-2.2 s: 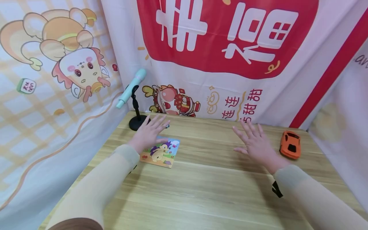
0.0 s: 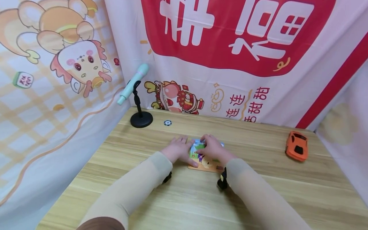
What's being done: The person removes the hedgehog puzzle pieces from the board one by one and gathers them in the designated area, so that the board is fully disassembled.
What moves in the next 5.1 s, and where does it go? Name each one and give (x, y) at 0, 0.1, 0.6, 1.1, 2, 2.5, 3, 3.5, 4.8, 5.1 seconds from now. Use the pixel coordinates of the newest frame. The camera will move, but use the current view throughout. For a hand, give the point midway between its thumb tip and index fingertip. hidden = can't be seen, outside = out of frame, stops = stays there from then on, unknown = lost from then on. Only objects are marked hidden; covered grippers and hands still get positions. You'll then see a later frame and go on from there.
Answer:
blue and green corner puzzle piece: (197, 144) (197, 144) (197, 144) (197, 144) (198, 143) (200, 142) (230, 143) (243, 150) stops
right hand: (195, 146) (195, 145) (195, 145) (195, 145) (195, 144) (201, 139) (230, 138) (241, 146) (200, 146) (199, 147)

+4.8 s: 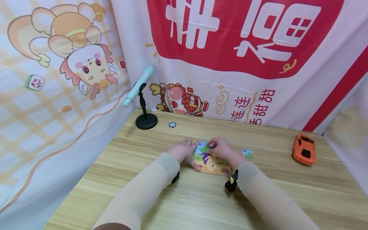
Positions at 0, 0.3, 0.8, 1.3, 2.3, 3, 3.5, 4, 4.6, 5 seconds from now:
green and purple edge puzzle piece: (209, 148) (209, 148) (208, 147) (209, 147) (213, 145) (239, 144) (268, 157) stops
right hand: (204, 148) (204, 149) (203, 149) (204, 148) (211, 143) (236, 139) (265, 152) (262, 149) (224, 147) (213, 152)

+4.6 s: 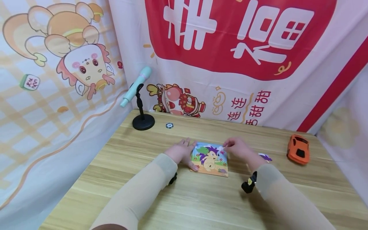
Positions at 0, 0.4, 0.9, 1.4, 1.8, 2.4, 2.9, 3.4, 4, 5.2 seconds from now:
blue, pink and purple corner puzzle piece: (220, 150) (218, 150) (218, 150) (218, 150) (217, 150) (217, 150) (248, 148) (281, 162) hidden (287, 168)
right hand: (221, 147) (211, 153) (212, 152) (212, 152) (212, 152) (213, 149) (242, 146) (275, 164) (268, 157) (199, 155)

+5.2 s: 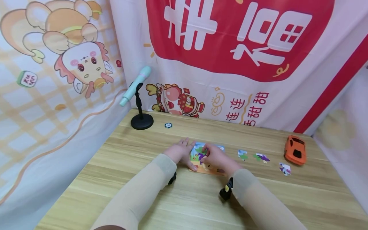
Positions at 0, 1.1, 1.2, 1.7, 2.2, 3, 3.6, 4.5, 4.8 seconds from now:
puzzle piece with purple spines and grass: (197, 157) (199, 154) (199, 154) (199, 155) (200, 155) (223, 152) (245, 171) stops
right hand: (198, 156) (199, 154) (200, 153) (200, 152) (201, 152) (223, 150) (246, 167) (226, 155) (212, 155)

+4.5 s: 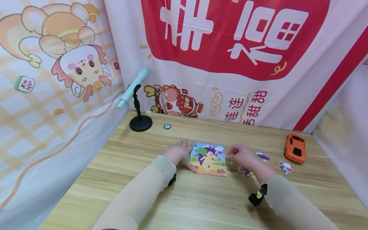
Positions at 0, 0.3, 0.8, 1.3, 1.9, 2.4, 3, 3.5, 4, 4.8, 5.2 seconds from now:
cream hedgehog center puzzle piece: (208, 158) (208, 158) (209, 157) (208, 156) (208, 156) (212, 154) (250, 153) (266, 174) stops
right hand: (225, 155) (211, 155) (206, 158) (206, 156) (208, 153) (213, 150) (249, 149) (265, 170) (266, 171) (228, 154) (214, 158)

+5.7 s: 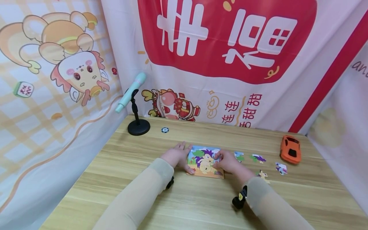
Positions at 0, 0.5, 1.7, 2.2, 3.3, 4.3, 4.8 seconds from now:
cream and light blue edge puzzle piece: (216, 161) (216, 160) (219, 154) (260, 157) (287, 186) stops
right hand: (211, 162) (211, 161) (220, 154) (261, 157) (280, 173) (194, 165) (193, 167)

